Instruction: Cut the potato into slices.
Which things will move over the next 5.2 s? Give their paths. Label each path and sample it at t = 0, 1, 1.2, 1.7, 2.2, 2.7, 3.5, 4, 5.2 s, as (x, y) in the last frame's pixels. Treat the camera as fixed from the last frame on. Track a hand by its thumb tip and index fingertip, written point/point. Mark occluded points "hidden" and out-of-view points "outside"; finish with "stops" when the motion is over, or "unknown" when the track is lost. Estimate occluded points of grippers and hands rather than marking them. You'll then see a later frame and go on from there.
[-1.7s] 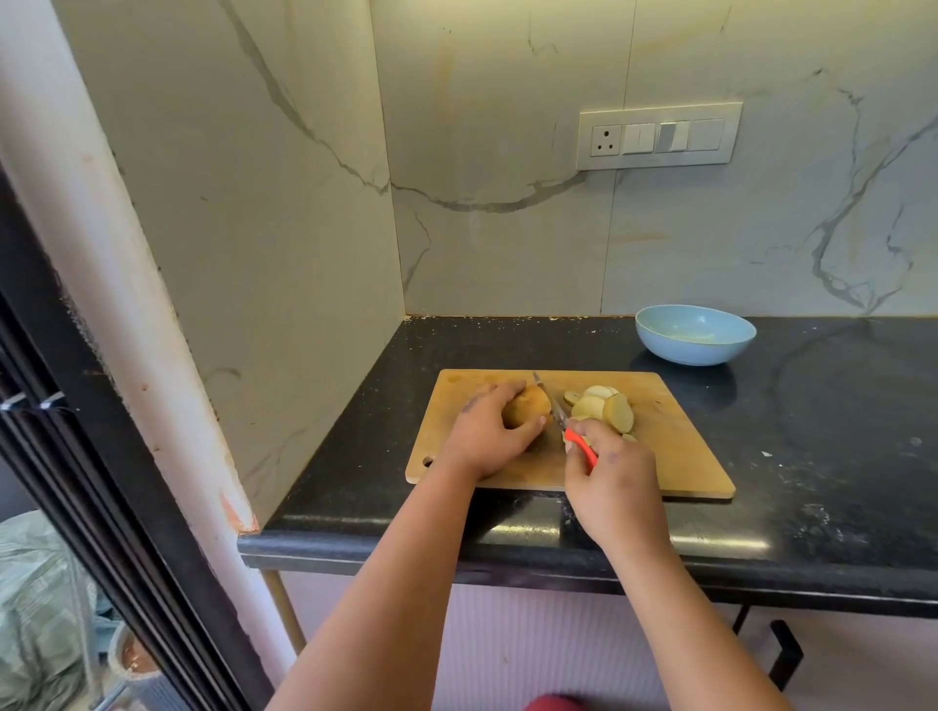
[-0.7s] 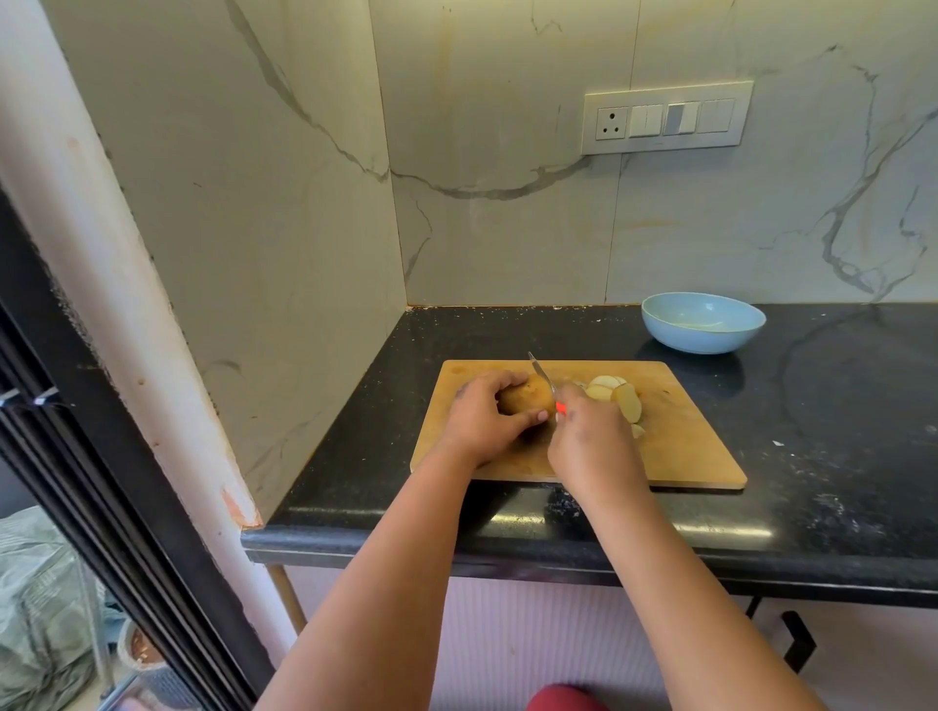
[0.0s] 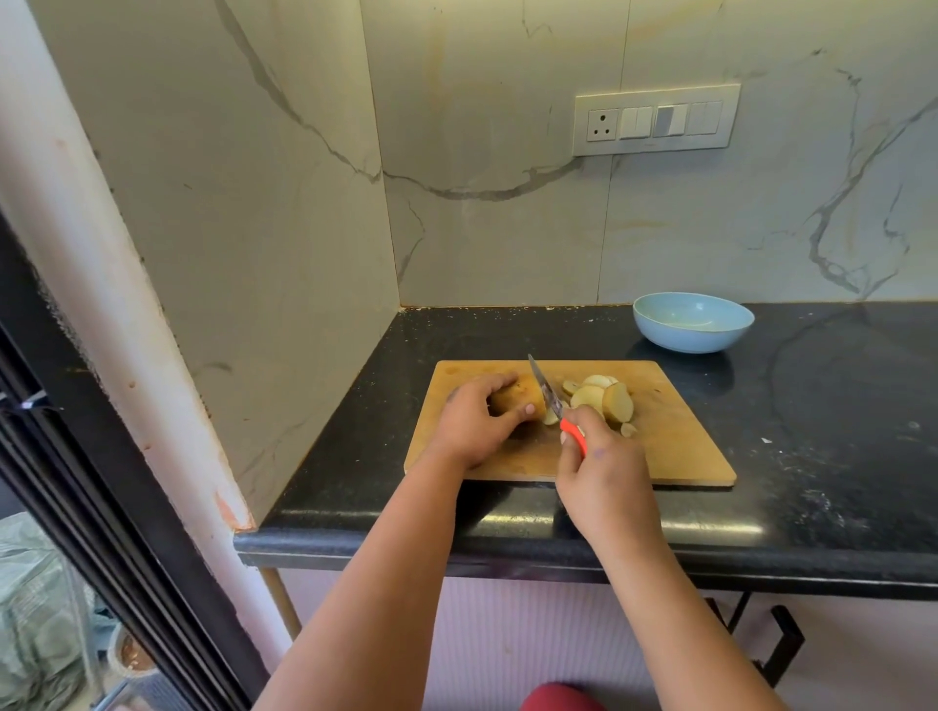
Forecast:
red-handled knife: (558, 410) (551, 401) (550, 400) (553, 408) (549, 422) (595, 426) (607, 415) (562, 410) (555, 407)
pile of potato slices: (602, 399) (602, 399) (602, 399) (602, 399) (602, 399) (594, 401) (619, 386) (620, 395) (620, 395)
left hand: (533, 404)/(512, 367) (539, 408)/(519, 371) (536, 408)/(518, 370) (538, 407)/(516, 370) (535, 408)/(513, 370) (526, 400)/(499, 366) (536, 422)/(509, 374) stops
right hand: (565, 431)/(559, 416) (557, 422)/(547, 402) (558, 414)/(548, 395) (565, 428)/(555, 410) (558, 440)/(550, 413) (608, 438)/(595, 429) (625, 423)/(610, 416) (568, 433)/(560, 407) (563, 424)/(554, 401)

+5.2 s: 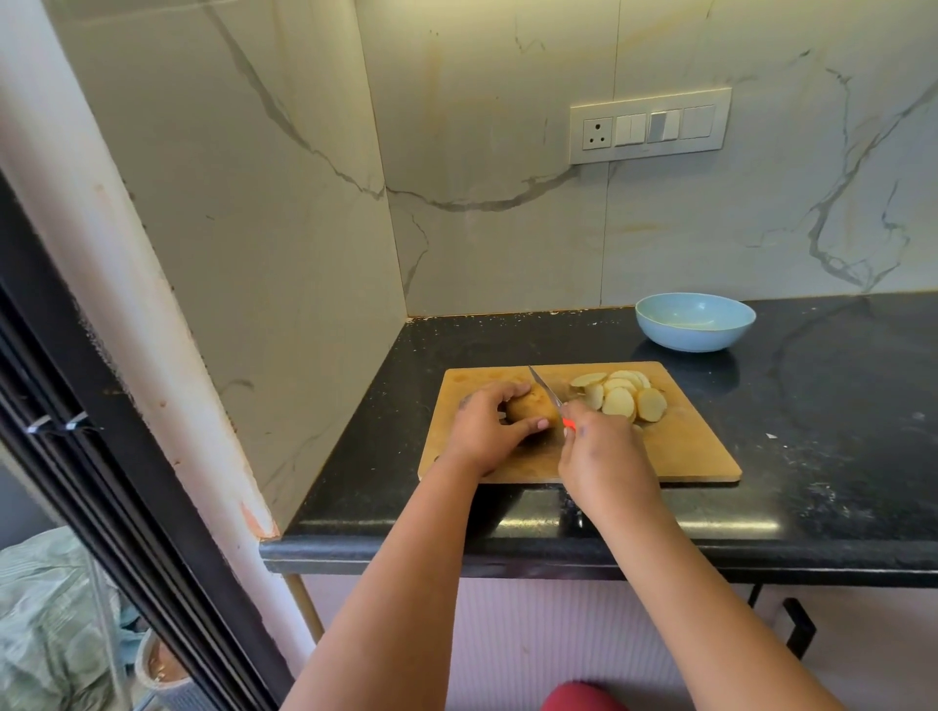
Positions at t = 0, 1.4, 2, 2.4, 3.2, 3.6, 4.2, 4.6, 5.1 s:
red-handled knife: (561, 410) (608, 425) (568, 420) (565, 419) stops
right hand: (570, 427)/(560, 404) (624, 436)/(612, 424) (579, 433)/(580, 453) (580, 440)/(578, 454) (583, 445)/(577, 434) (573, 423)/(577, 450) (569, 424)/(571, 438) (572, 422)/(576, 444) (576, 441)/(569, 432)

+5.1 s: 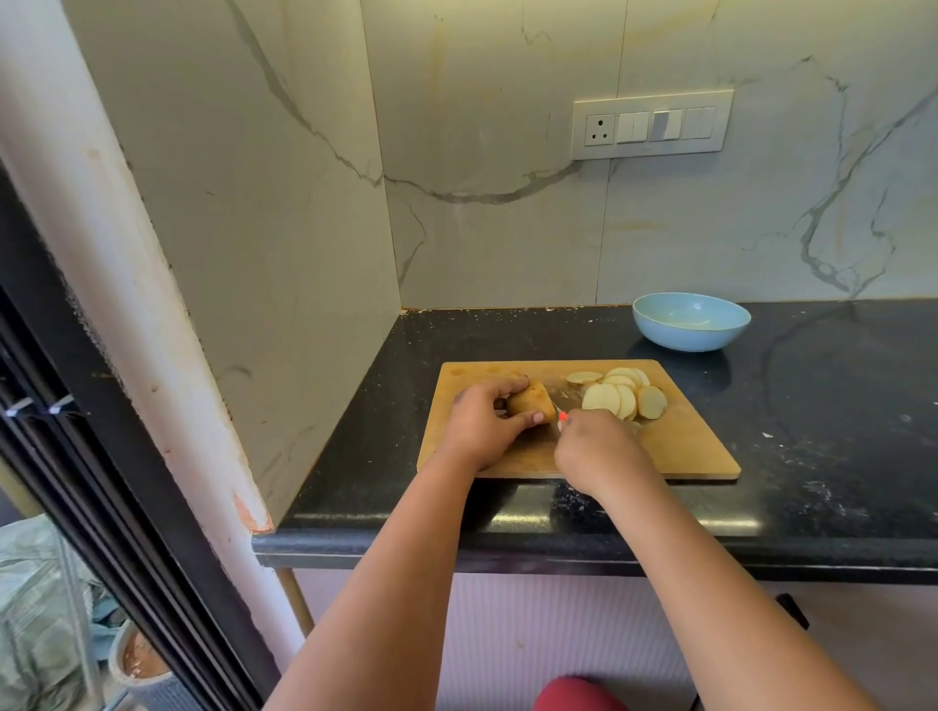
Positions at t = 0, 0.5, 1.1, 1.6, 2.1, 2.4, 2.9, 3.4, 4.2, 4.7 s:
red-handled knife: (560, 412) (560, 405) (549, 395) (574, 428) (604, 403) (574, 411) (559, 419) (560, 414) (558, 426) (561, 419)
potato: (531, 403) (527, 400) (526, 400) (525, 402) (523, 414) (526, 411) (512, 406) (519, 406) stops
left hand: (542, 414)/(523, 376) (542, 410)/(519, 374) (542, 411)/(520, 377) (538, 409)/(517, 378) (527, 394)/(503, 414) (526, 387)/(520, 374) (546, 398)/(518, 381) (536, 397)/(524, 386) (535, 398)/(524, 385) (528, 395)/(518, 385)
right hand: (577, 436)/(570, 428) (571, 426)/(573, 440) (568, 426)/(564, 413) (597, 459)/(591, 460) (607, 419)/(600, 439) (578, 429)/(581, 396) (569, 439)/(564, 403) (571, 437)/(568, 402) (562, 440)/(552, 408) (571, 443)/(562, 417)

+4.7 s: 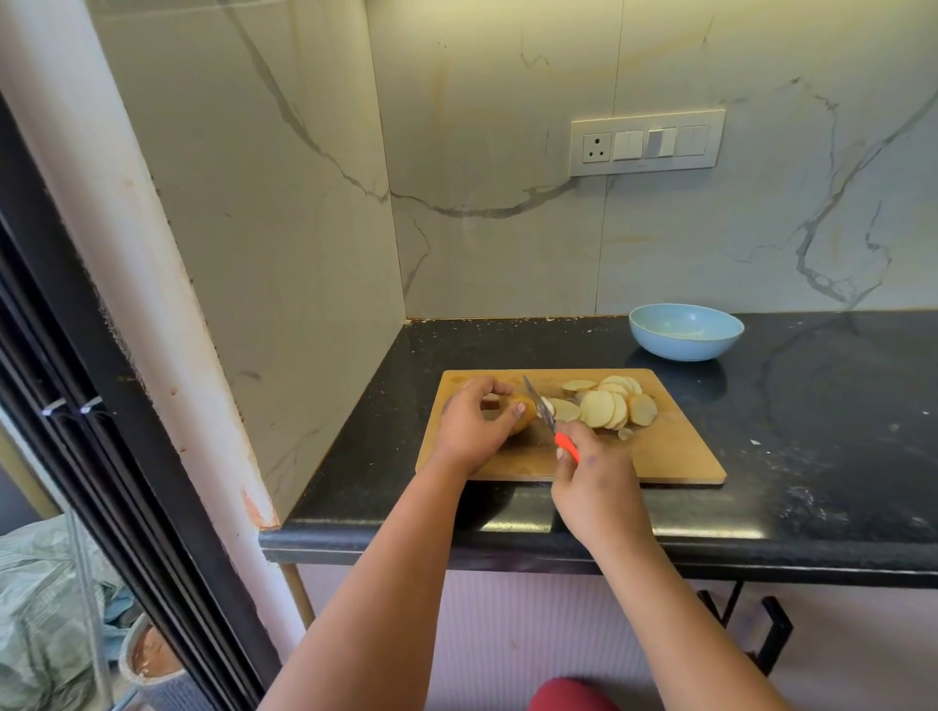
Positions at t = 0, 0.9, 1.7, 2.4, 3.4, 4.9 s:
right hand: (561, 446)/(554, 422) (542, 449)/(534, 422) (552, 439)/(544, 412) (545, 449)/(534, 432) (547, 447)/(538, 421) (577, 442)/(563, 424)

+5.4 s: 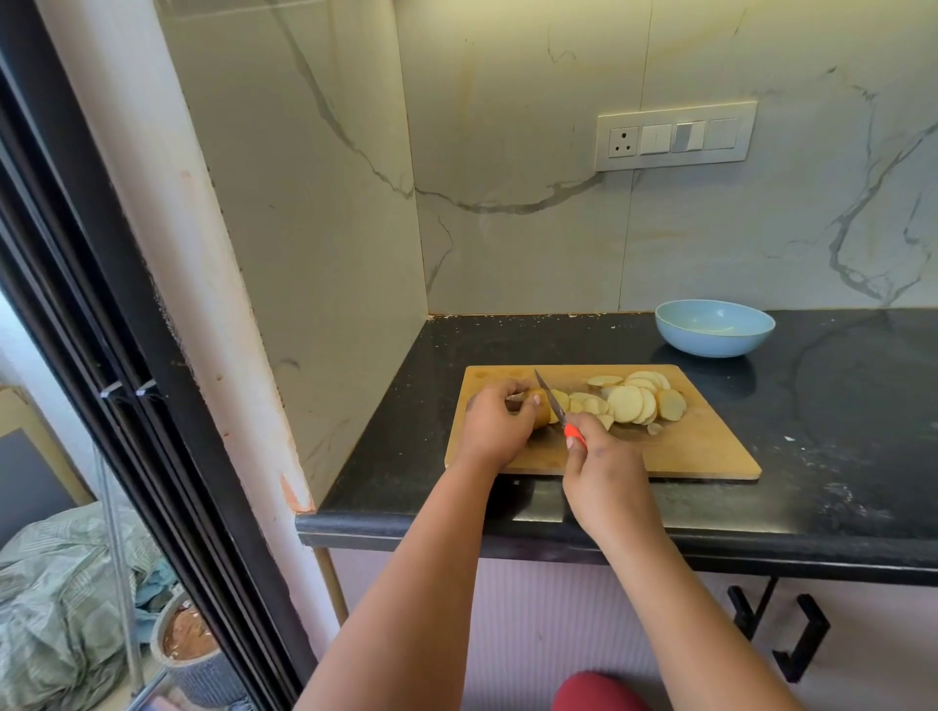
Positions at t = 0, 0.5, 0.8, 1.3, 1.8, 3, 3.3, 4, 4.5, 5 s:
red-handled knife: (563, 418) (562, 415) (560, 413) (551, 408) hidden (557, 413) (544, 401) (583, 404) (614, 406) (556, 421)
right hand: (574, 432)/(563, 410) (573, 439)/(562, 415) (570, 438)/(563, 417) (561, 425)/(552, 398) (560, 436)/(550, 417) (566, 428)/(555, 408) (558, 410)/(548, 402) (558, 443)/(553, 425) (628, 415)/(613, 403) (566, 438)/(557, 425)

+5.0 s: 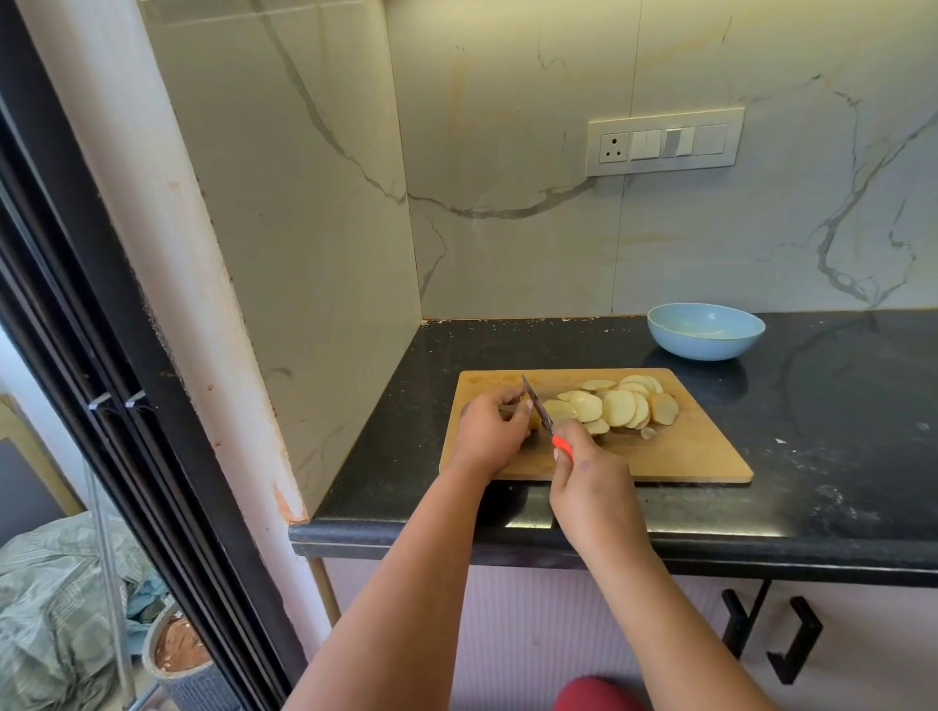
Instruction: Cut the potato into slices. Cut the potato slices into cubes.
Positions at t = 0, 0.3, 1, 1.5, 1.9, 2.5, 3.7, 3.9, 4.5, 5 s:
red-handled knife: (550, 427) (543, 416) (544, 415) (543, 412) (537, 414) (545, 429) (626, 427) (644, 391) (709, 367) (703, 332)
potato: (529, 413) (529, 413) (530, 415) (532, 412) (527, 413) (527, 409) (506, 406) (512, 413) (590, 401) (605, 408)
pile of potato slices: (620, 405) (620, 405) (620, 405) (620, 405) (620, 405) (620, 405) (620, 405) (620, 405) (649, 390) (646, 389)
left hand: (526, 401)/(522, 384) (530, 405)/(523, 385) (529, 403)/(521, 384) (531, 402)/(522, 383) (529, 402)/(522, 385) (527, 404)/(521, 386) (514, 410)/(502, 387) (533, 424)/(505, 403) (609, 410)/(576, 382) (638, 431)/(533, 373)
right hand: (560, 444)/(551, 431) (553, 440)/(546, 418) (551, 437)/(552, 427) (551, 429)/(548, 421) (552, 428)/(543, 412) (554, 439)/(546, 417) (636, 427)/(634, 432) (656, 397)/(650, 396) (711, 391)/(701, 393) (701, 349)/(689, 353)

